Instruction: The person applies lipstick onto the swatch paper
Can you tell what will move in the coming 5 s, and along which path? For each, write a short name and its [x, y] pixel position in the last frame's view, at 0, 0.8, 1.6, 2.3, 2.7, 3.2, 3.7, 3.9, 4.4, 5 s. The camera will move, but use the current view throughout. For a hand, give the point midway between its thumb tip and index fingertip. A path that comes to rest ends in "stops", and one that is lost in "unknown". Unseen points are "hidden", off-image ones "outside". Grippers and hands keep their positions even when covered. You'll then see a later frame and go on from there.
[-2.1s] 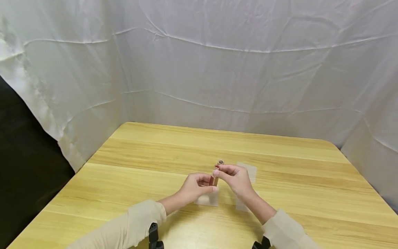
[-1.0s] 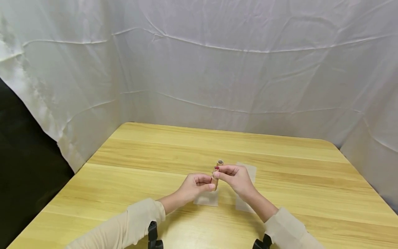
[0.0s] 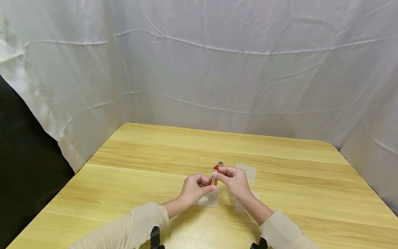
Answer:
rose-gold lipstick tube: [215, 178] [215, 177] [215, 177] [214, 176] [213, 175] [199, 172] [187, 172] [187, 176] [186, 179] [187, 182]
left hand: [215, 185] [217, 182] [216, 181] [216, 182] [215, 182] [199, 179] [186, 175] [186, 177] [185, 178] [187, 182]
right hand: [214, 173] [216, 169] [216, 171] [216, 171] [216, 168] [214, 177] [212, 186] [212, 192] [212, 195] [212, 195]

